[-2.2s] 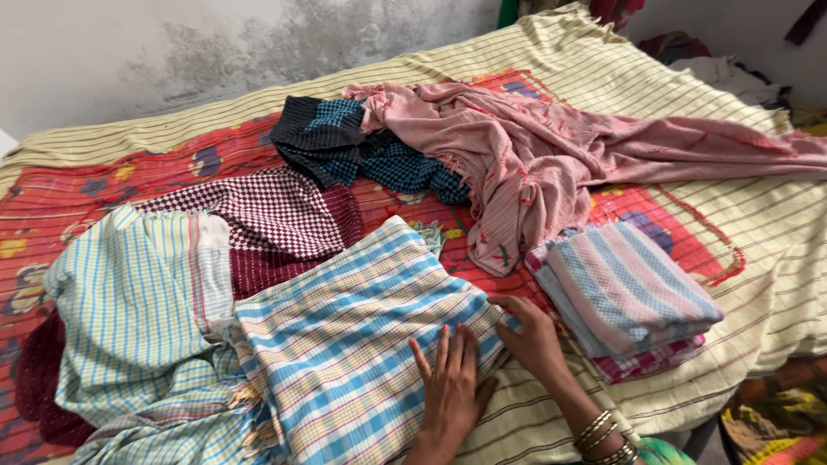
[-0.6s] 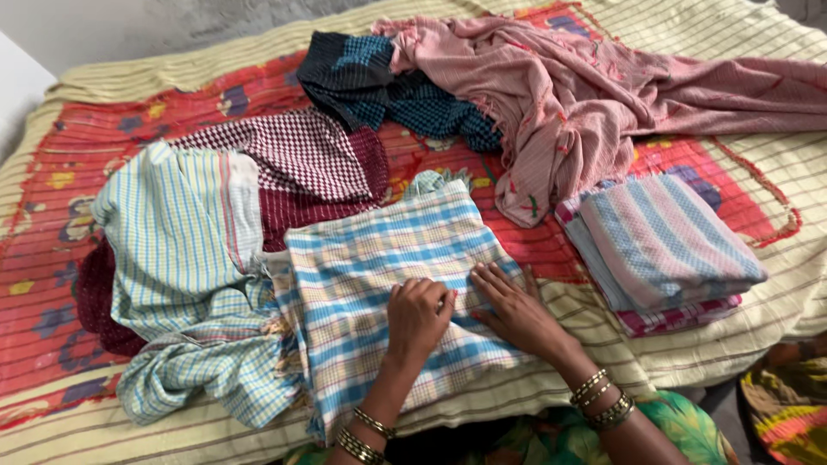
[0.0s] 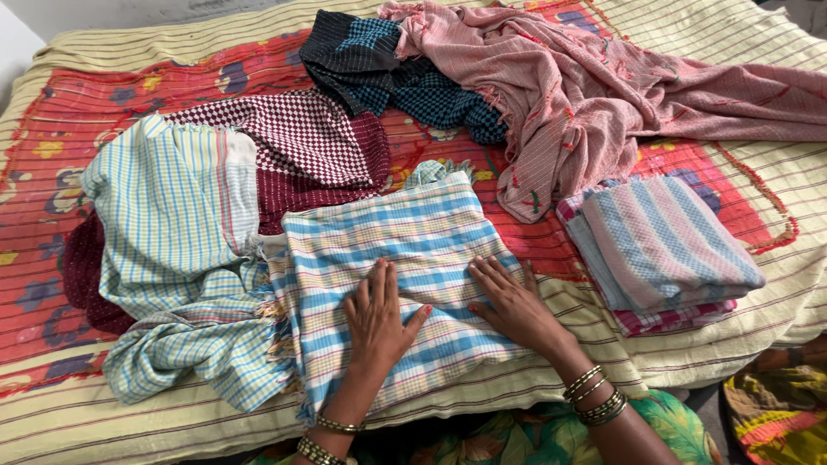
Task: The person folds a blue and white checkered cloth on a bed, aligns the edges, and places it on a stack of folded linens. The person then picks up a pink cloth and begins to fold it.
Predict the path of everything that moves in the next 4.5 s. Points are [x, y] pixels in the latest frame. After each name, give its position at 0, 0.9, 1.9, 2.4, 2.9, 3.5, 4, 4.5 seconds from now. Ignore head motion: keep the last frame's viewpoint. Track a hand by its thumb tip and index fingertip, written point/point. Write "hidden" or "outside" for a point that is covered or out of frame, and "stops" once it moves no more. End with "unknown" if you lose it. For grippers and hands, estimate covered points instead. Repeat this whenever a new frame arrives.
left hand: [431, 309]/[390, 264] [361, 281]/[324, 257] [457, 318]/[444, 274] [419, 281]/[394, 242] [359, 255]/[334, 234] [307, 249]/[291, 226] [286, 258]/[264, 234] [442, 337]/[432, 283]
right hand: [473, 306]/[473, 265] [468, 304]/[472, 263] [456, 329]/[458, 277] [454, 328]/[456, 276] [455, 325]/[457, 277] [457, 319]/[456, 276] [466, 319]/[466, 275] [464, 327]/[465, 278]

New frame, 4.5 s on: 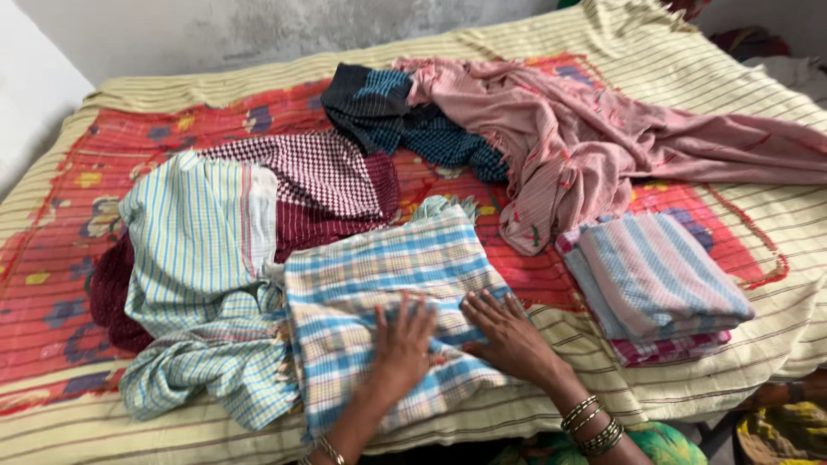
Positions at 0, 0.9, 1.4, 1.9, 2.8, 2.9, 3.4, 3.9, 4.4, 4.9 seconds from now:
blue and white checkered cloth: [394, 320] [397, 319] [401, 309] [414, 323] [415, 322] [416, 322] [405, 324] [391, 321] [346, 319] [333, 323]
left hand: [444, 358]/[434, 305] [438, 423]/[455, 390] [412, 357]/[391, 311] [445, 333]/[404, 288] [414, 287]/[392, 258] [415, 288]/[392, 257] [406, 295]/[381, 268] [346, 309]/[324, 293] [286, 305]/[294, 294] [306, 307]/[305, 281]
right hand: [464, 347]/[465, 301] [464, 345]/[465, 296] [472, 334]/[471, 291] [504, 302]/[504, 282] [504, 312]/[506, 301] [496, 320]/[504, 292] [485, 311]/[493, 286] [443, 287]/[448, 264] [304, 359]/[313, 311] [281, 390]/[278, 335]

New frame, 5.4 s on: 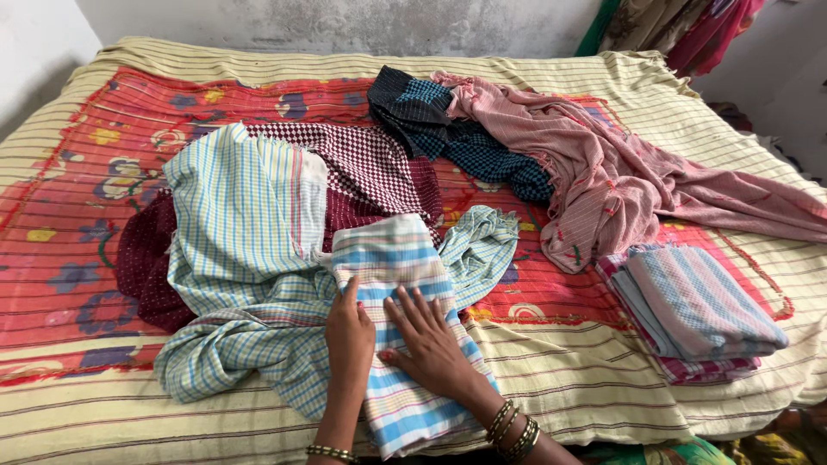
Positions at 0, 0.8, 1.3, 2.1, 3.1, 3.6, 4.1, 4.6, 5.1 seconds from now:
blue and white checkered cloth: [407, 329] [413, 330] [404, 333] [420, 335] [501, 326] [555, 330] [547, 325] [588, 330] [580, 316]
left hand: [361, 304]/[353, 277] [469, 347]/[417, 296] [540, 438]/[523, 378] [410, 321]/[376, 282] [522, 295]/[489, 260] [531, 317]/[486, 279] [514, 302]/[467, 297] [570, 323]/[530, 252] [532, 312]/[512, 274]
right hand: [380, 352]/[388, 297] [393, 326]/[389, 276] [372, 271]/[371, 236] [467, 374]/[464, 332] [541, 323]/[549, 281] [595, 300]/[586, 303] [591, 295]/[580, 295] [633, 295]/[626, 279] [638, 303]/[629, 278]

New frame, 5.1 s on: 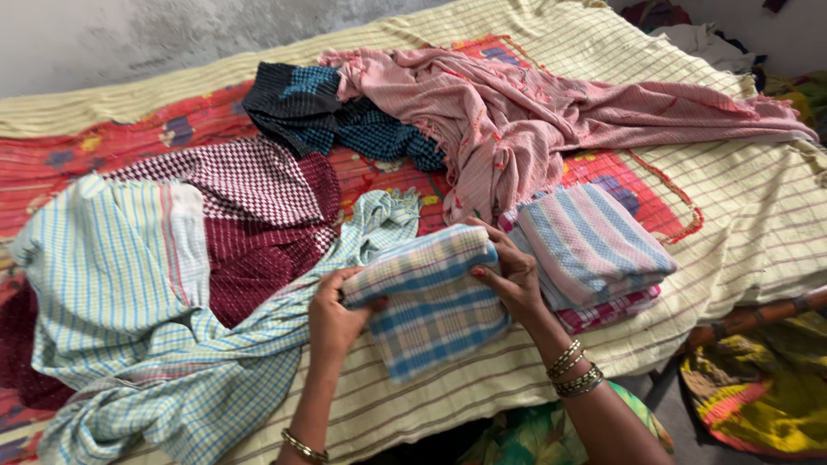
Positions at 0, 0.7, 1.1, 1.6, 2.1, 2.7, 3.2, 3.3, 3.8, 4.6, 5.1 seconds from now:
blue and white checkered cloth: [429, 297] [445, 290] [422, 301] [421, 301] [417, 293] [410, 282] [407, 285] [409, 286] [410, 285] [416, 294] [414, 294]
left hand: [387, 303]/[361, 269] [392, 303]/[376, 262] [357, 281]/[341, 282] [463, 347]/[437, 292] [415, 326]/[378, 264] [352, 288]/[349, 263] [354, 286]/[353, 262] [354, 285]/[354, 261] [354, 288]/[357, 262] [362, 294]/[368, 270] [381, 313]/[381, 296]
right hand: [473, 272]/[468, 247] [490, 247]/[488, 230] [461, 260]/[465, 241] [472, 271]/[475, 271] [465, 278]/[456, 233] [416, 371]/[393, 328] [401, 339]/[395, 324] [402, 328]/[400, 319] [382, 330]/[384, 318] [380, 367]/[383, 363] [407, 332]/[410, 326]

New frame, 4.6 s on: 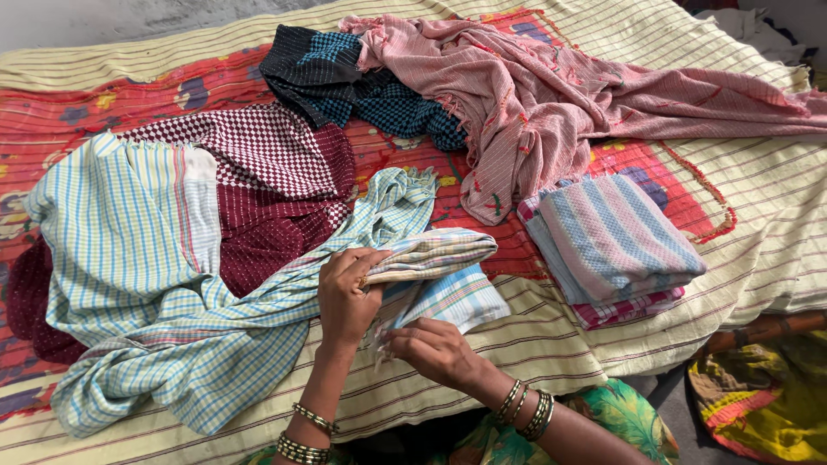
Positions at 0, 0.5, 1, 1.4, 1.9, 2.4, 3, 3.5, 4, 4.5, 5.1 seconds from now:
blue and white checkered cloth: [435, 280] [433, 280] [426, 277] [422, 281] [420, 284] [433, 300] [432, 294] [427, 301] [444, 284] [457, 281] [512, 255]
left hand: [380, 275]/[388, 252] [398, 296]/[399, 280] [469, 339]/[470, 316] [415, 307]/[418, 285] [347, 259]/[364, 266] [406, 310]/[352, 271] [410, 364]/[387, 271] [390, 291]/[335, 256] [395, 297]/[361, 230] [412, 302]/[399, 262] [466, 200]/[460, 165]
right hand: [394, 351]/[397, 347] [424, 318]/[430, 313] [472, 258]/[470, 244] [469, 266]/[471, 252] [470, 302]/[466, 298] [478, 269]/[486, 259] [468, 266]/[478, 256] [465, 291]/[460, 250] [499, 285]/[491, 248] [506, 269]/[514, 241] [595, 272]/[648, 238]

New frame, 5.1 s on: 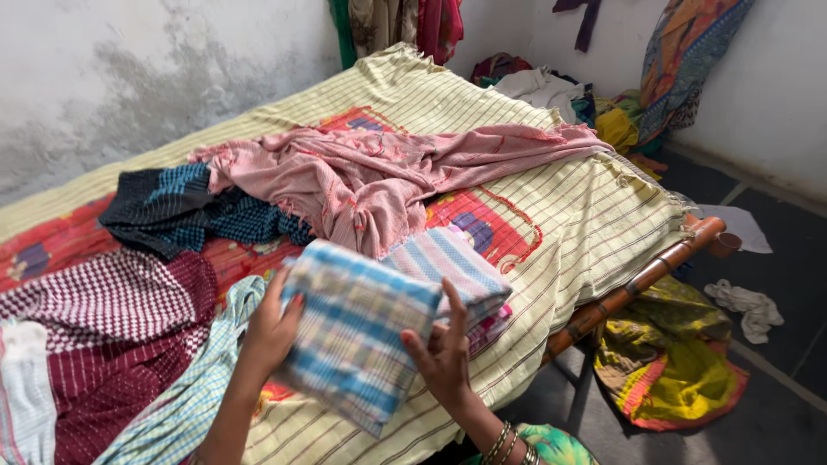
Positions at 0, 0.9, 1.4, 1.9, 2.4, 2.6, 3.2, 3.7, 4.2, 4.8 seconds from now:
blue and white checkered cloth: [355, 333] [458, 272] stops
pale green fine-checked cloth: [194, 394] [194, 394] [194, 394] [194, 394] [194, 394] [194, 394] outside outside outside outside
left hand: [297, 297]/[285, 266] [485, 242]/[454, 213] [481, 270]/[444, 232] [433, 278]/[418, 248] [262, 378]/[237, 359] [265, 378]/[239, 359] [270, 368]/[221, 345] [266, 335]/[236, 330] [269, 298]/[252, 297] [238, 292]/[242, 288]
right hand: [407, 330]/[447, 284] [498, 276]/[516, 258] [502, 279]/[512, 262] [399, 370]/[392, 369] [322, 366]/[319, 362] [304, 384]/[305, 351] [289, 354]/[294, 317] [271, 323]/[279, 286] [282, 268]/[284, 261] [303, 252]/[304, 220]

